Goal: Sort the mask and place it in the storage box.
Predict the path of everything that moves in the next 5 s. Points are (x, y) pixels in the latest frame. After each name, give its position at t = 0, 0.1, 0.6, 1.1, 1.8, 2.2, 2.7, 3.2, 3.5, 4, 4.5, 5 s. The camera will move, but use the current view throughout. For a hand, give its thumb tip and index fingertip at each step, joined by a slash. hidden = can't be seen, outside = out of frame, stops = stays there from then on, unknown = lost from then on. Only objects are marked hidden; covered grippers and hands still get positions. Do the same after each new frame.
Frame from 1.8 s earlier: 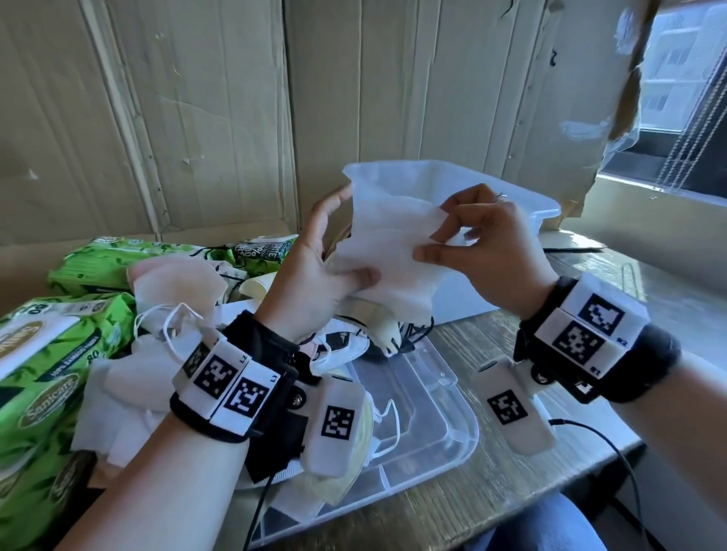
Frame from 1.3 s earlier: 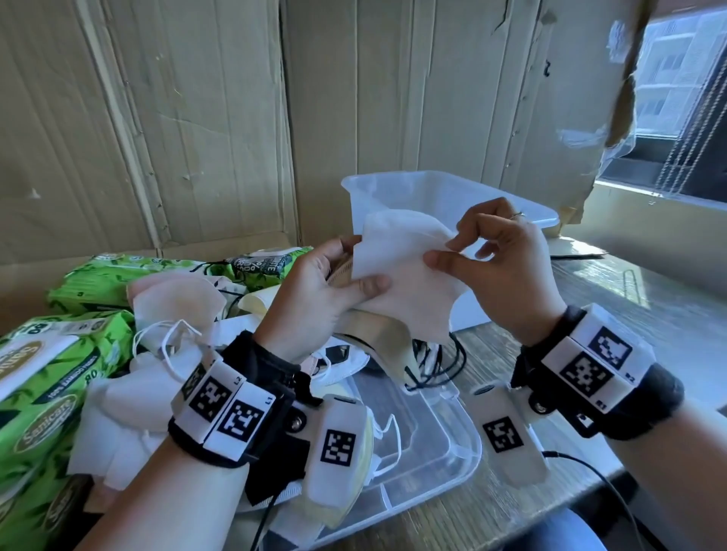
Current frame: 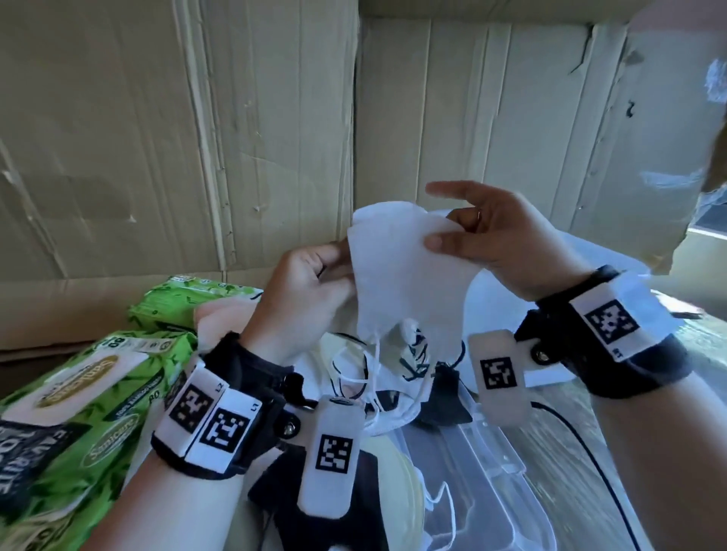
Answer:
stack of white, cream and black face masks: (403, 278) (393, 276) (403, 302) (404, 295) (365, 289) (376, 315) (384, 303) (386, 301) (380, 290) (388, 294) (386, 297) (387, 304)
left hand: (365, 278)/(392, 256) (362, 272)/(385, 268) (379, 301)/(391, 291) (387, 313)/(391, 283) (354, 252)/(374, 263) (380, 281)/(390, 285) (377, 303)/(383, 258) (380, 300)/(388, 263) (335, 232)/(373, 245) (381, 304)/(388, 255) (379, 301)/(383, 241) (376, 286)/(390, 247)
right hand: (417, 243)/(420, 189) (406, 241)/(406, 201) (432, 264)/(422, 242) (438, 252)/(468, 248) (372, 263)/(378, 270) (381, 313)/(356, 272) (402, 275)/(403, 260) (394, 282)/(414, 271) (409, 265)/(439, 258) (401, 273)/(407, 239) (398, 282)/(417, 270) (396, 286)/(397, 246)

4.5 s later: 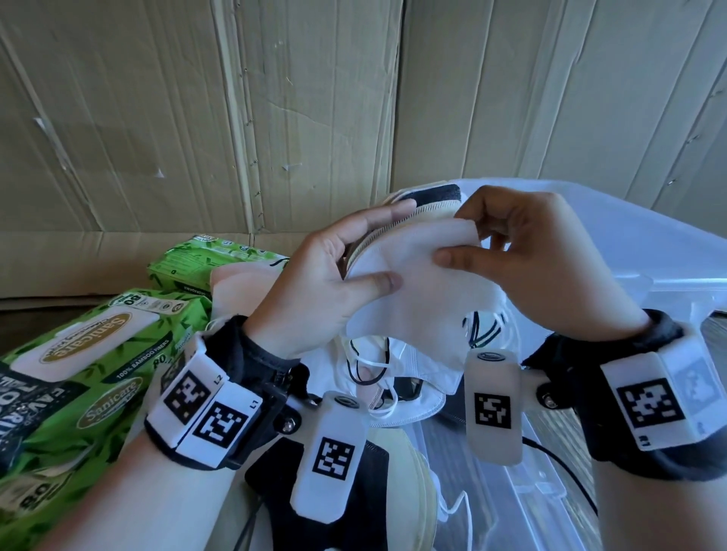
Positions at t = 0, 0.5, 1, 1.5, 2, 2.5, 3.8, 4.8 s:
stack of white, cream and black face masks: (415, 276) (415, 285) (406, 286) (393, 258) (420, 288) (415, 300) (419, 257) (374, 286)
left hand: (406, 280)/(417, 206) (403, 262)/(424, 214) (364, 226)/(385, 206) (376, 211)/(405, 229) (404, 281)/(413, 275) (403, 288)/(414, 278) (375, 225)/(362, 176) (357, 283)/(387, 260)
right hand: (431, 259)/(457, 245) (429, 263)/(434, 213) (431, 284)/(462, 254) (375, 265)/(404, 176) (441, 260)/(446, 219) (423, 288)/(435, 277) (444, 256)/(490, 150) (435, 318)/(450, 259)

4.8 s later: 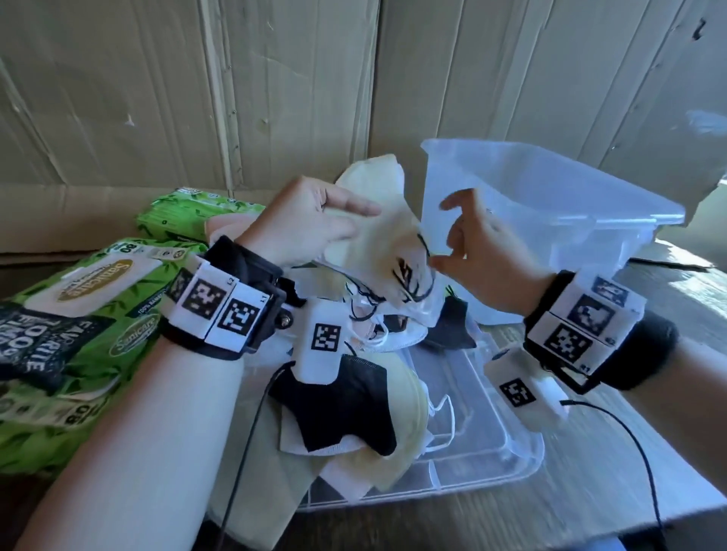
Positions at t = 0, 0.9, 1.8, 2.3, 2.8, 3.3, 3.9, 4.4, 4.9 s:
stack of white, cream and black face masks: (375, 227) (341, 190) (381, 195) (388, 214) (393, 225) (395, 223) (376, 208) (384, 209) (395, 233)
bunch of cream face masks: (392, 420) (392, 318) (389, 207) (385, 239) (385, 246) (389, 242) (373, 220) hidden hidden
left hand: (359, 225)/(388, 203) (325, 187)/(343, 163) (390, 210)/(388, 185) (381, 220)/(397, 180) (388, 232)/(397, 169) (389, 211)/(394, 172) (361, 214)/(358, 181) (388, 190)/(383, 201) (391, 221)/(395, 211)
right hand: (425, 257)/(438, 205) (403, 303)/(406, 305) (403, 195)/(386, 165) (391, 218)/(400, 171) (393, 223)/(414, 180) (402, 208)/(430, 199) (472, 190)/(461, 157) (401, 185)/(404, 162) (402, 196)/(409, 176)

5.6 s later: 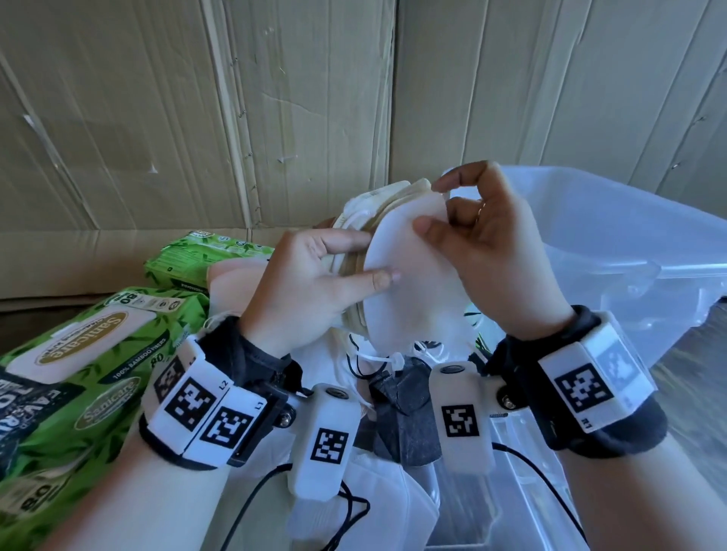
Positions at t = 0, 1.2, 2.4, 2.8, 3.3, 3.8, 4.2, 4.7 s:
stack of white, cream and black face masks: (403, 267) (404, 290) (400, 281) (395, 292) (388, 293) (392, 298) (403, 303) (379, 281)
left hand: (406, 270)/(401, 246) (395, 274)/(404, 268) (379, 263)/(386, 249) (394, 273)/(395, 265) (395, 279)/(382, 226) (397, 280)/(403, 270) (404, 285)/(405, 271) (368, 263)/(356, 224)
right hand: (416, 215)/(431, 196) (412, 238)/(438, 233) (407, 240)/(428, 219) (405, 243)/(422, 213) (395, 267)/(406, 233) (412, 263)/(408, 257) (426, 256)/(442, 251) (518, 166)/(523, 161)

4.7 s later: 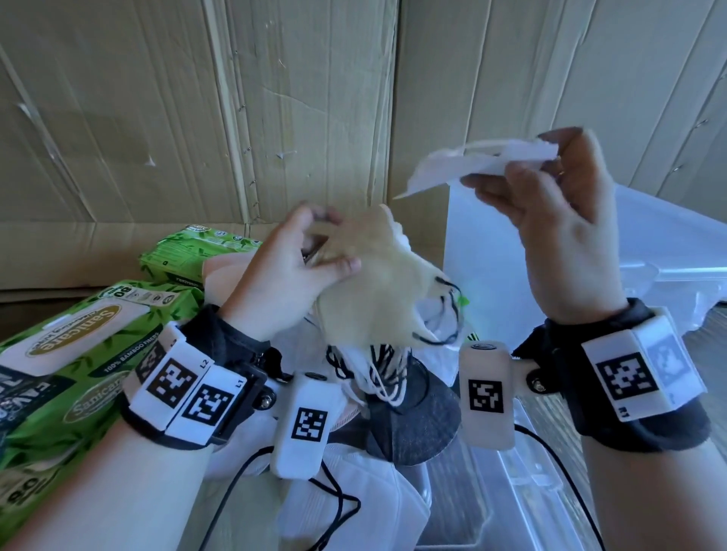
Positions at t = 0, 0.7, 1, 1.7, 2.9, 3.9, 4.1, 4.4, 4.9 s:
stack of white, cream and black face masks: (375, 278) (379, 255) (391, 266) (402, 284) (400, 253) (406, 249) (414, 259) (411, 276) (409, 252)
left hand: (364, 260)/(352, 220) (381, 269)/(379, 228) (389, 274)/(390, 235) (412, 281)/(399, 267) (375, 261)/(400, 227) (382, 241)/(301, 127) (391, 269)/(414, 192) (398, 298)/(433, 277) (393, 254)/(399, 231)
right hand: (516, 164)/(521, 160) (423, 204)/(439, 188) (401, 253)/(440, 206) (403, 259)/(433, 161) (403, 228)/(443, 154) (404, 277)/(397, 226) (425, 291)/(408, 231) (427, 320)/(415, 231) (487, 339)/(479, 272)

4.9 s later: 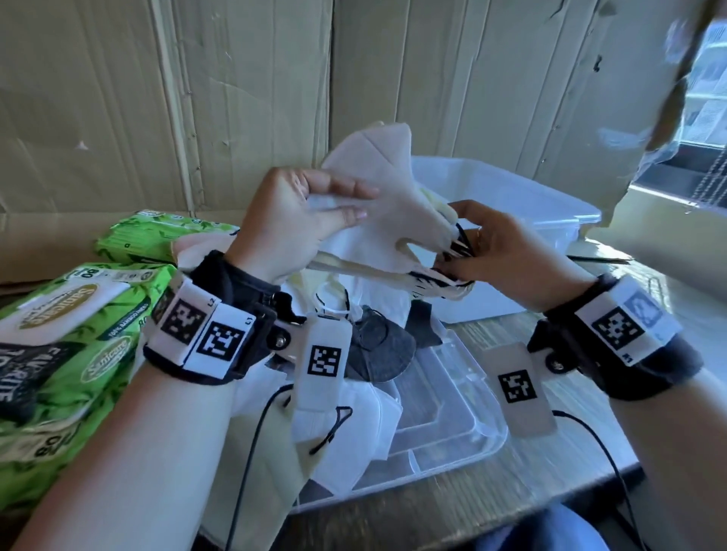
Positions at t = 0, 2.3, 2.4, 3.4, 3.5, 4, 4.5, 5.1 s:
stack of white, cream and black face masks: (381, 210) hidden (435, 274) hidden hidden hidden hidden hidden
pale pink face mask: hidden (370, 290) (370, 290) (370, 290) (357, 289) (384, 284) (379, 250) (333, 230)
cream face mask with black loops: hidden (287, 363) (287, 363) hidden hidden (302, 247) (320, 228) (333, 208)

